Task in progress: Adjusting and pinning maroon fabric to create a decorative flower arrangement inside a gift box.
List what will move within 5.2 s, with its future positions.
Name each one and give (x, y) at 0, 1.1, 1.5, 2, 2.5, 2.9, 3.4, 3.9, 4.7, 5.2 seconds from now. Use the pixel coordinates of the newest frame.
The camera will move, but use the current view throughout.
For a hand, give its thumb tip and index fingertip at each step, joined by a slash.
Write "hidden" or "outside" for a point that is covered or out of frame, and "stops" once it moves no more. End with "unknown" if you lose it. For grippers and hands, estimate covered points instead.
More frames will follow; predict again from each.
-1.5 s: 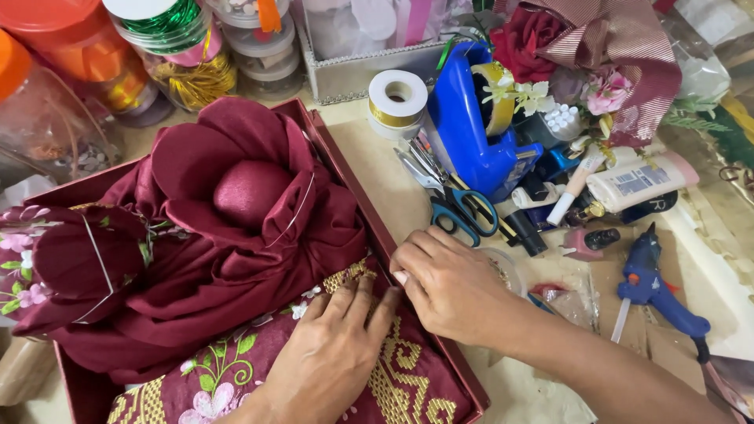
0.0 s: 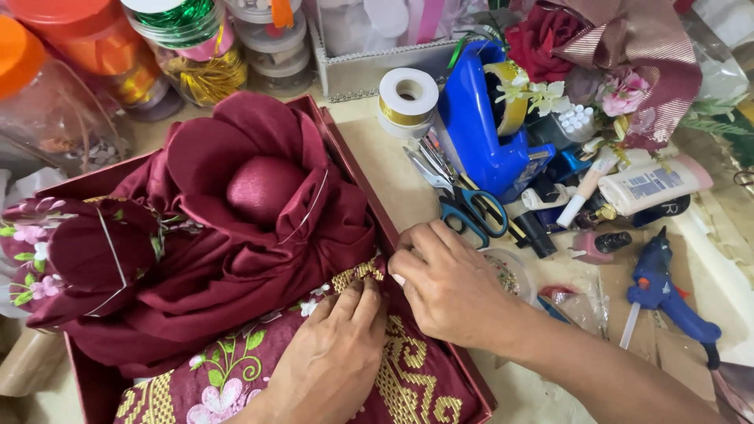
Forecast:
left hand: (372, 336)/(379, 297) (374, 330)/(381, 287) (373, 328)/(381, 290) (374, 331)/(381, 291) (375, 333)/(381, 295) (376, 334)/(381, 290) (377, 336)/(384, 292) (388, 300)/(388, 297) (405, 308)/(391, 300) (426, 350)/(397, 312)
right hand: (410, 269)/(405, 273) (398, 276)/(395, 276) (397, 266)/(392, 264) (393, 264)/(386, 262) (394, 265)/(378, 259) (392, 265)/(375, 260) (415, 239)/(402, 246) (416, 268)/(432, 277) (413, 244)/(425, 249) (412, 254)/(420, 255)

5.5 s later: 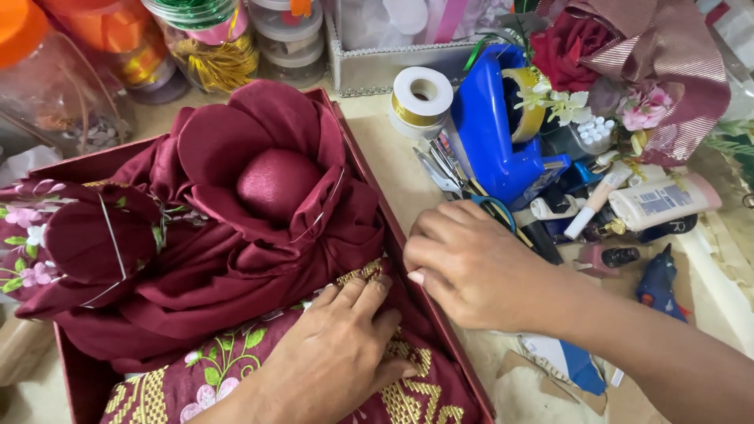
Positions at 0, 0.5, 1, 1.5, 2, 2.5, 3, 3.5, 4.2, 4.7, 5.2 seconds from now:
right hand: (416, 274)/(421, 271) (399, 267)/(399, 267) (390, 262)/(390, 260) (390, 262)/(389, 263) (393, 273)/(382, 265) (399, 272)/(382, 266) (386, 273)/(379, 264) (399, 271)/(388, 268) (398, 279)/(392, 275) (402, 283)/(392, 277) (398, 287)/(389, 274)

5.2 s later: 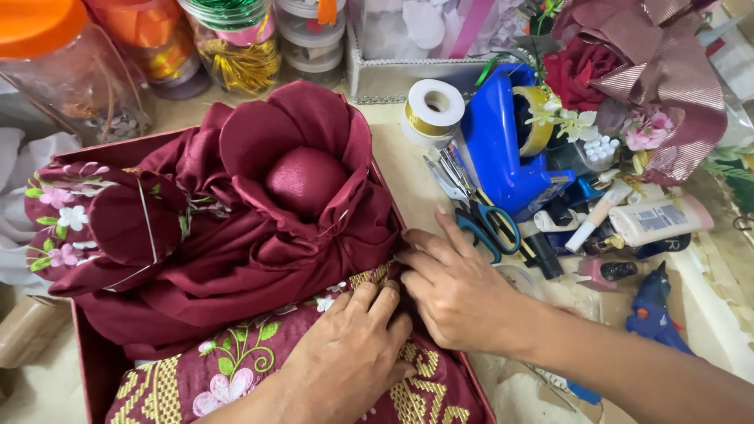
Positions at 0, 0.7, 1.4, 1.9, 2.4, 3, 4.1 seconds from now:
maroon gift box with fabric flowers: (263, 289) (263, 289) (273, 311) (271, 291) (239, 320) (232, 315) (232, 315)
folded embroidered maroon cloth: (290, 365) (288, 372) outside outside outside outside outside
left hand: (413, 376)/(403, 321) (411, 374)/(401, 316) outside/(100, 415) outside outside outside/(429, 414) outside/(396, 416)
right hand: (412, 290)/(403, 276) (420, 300)/(413, 286) outside/(463, 343) outside/(457, 357) outside/(442, 378) outside/(457, 398) outside/(444, 403)

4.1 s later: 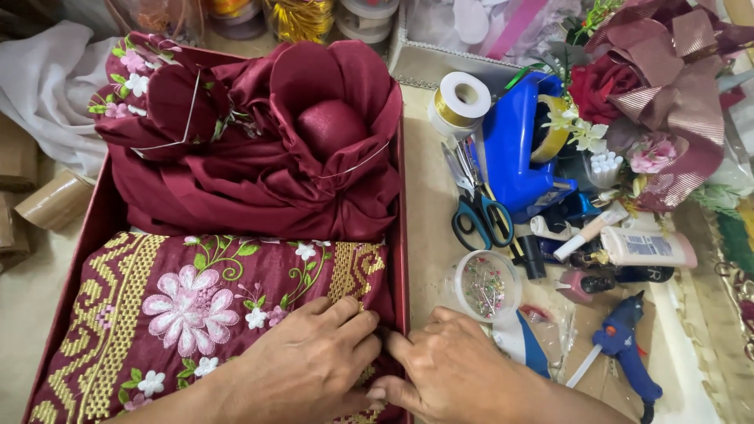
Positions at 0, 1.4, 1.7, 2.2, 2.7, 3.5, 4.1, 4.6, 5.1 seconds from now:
left hand: (384, 397)/(364, 350) (371, 363)/(382, 334) (368, 358)/(382, 334) (370, 363)/(384, 335) (370, 361)/(383, 336) (385, 403)/(384, 341) (413, 382)/(406, 338) (497, 288)/(480, 280) (473, 280)/(469, 276)
right hand: (370, 389)/(408, 357) (500, 274)/(491, 268) (501, 279)/(478, 271) (505, 285)/(483, 276) (500, 270)/(496, 274) (507, 272)/(508, 276) (523, 273)/(515, 278) (515, 273)/(507, 276) (525, 277)/(517, 274)

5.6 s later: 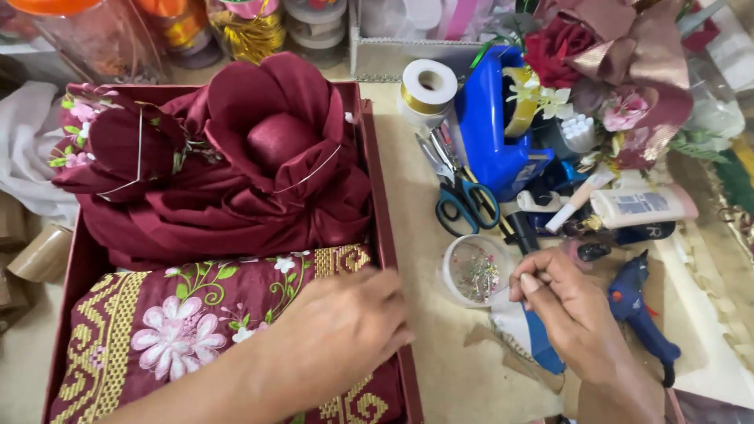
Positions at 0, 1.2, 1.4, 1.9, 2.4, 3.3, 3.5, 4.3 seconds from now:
left hand: (413, 330)/(387, 328) (365, 363)/(365, 341) (365, 368)/(368, 338) (366, 368)/(368, 330) (365, 367)/(365, 327) (366, 368)/(362, 336) (366, 365)/(363, 335) (360, 361)/(358, 340)
right hand: (526, 277)/(513, 284) (417, 308)/(406, 313) (396, 312)/(388, 317) (381, 321)/(375, 321) (381, 322)/(376, 322) (378, 324)/(374, 327) stops

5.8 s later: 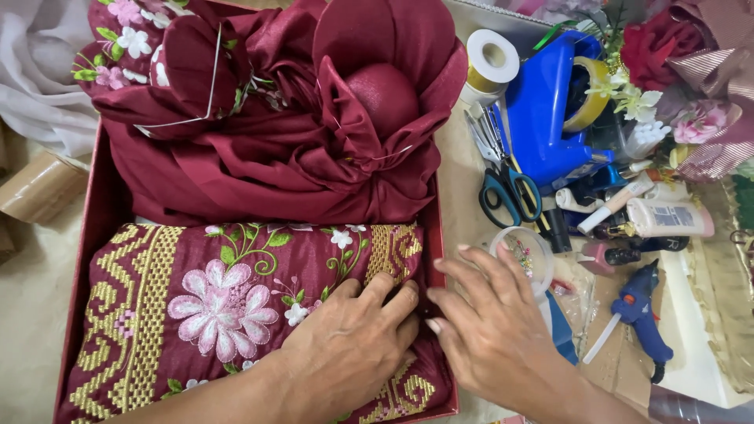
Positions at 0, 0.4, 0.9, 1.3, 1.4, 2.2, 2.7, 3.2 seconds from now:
left hand: (417, 345)/(409, 323) (415, 343)/(412, 317) (418, 344)/(412, 318) (420, 346)/(408, 324) (424, 348)/(413, 323) (429, 334)/(414, 311) (423, 326)/(416, 325) (407, 327)/(406, 326)
right hand: (434, 319)/(431, 295) (444, 334)/(432, 309) (444, 333)/(430, 315) (433, 335)/(434, 321) (440, 337)/(435, 319) (524, 357)/(502, 334) (522, 348)/(500, 324) (523, 343)/(503, 323)

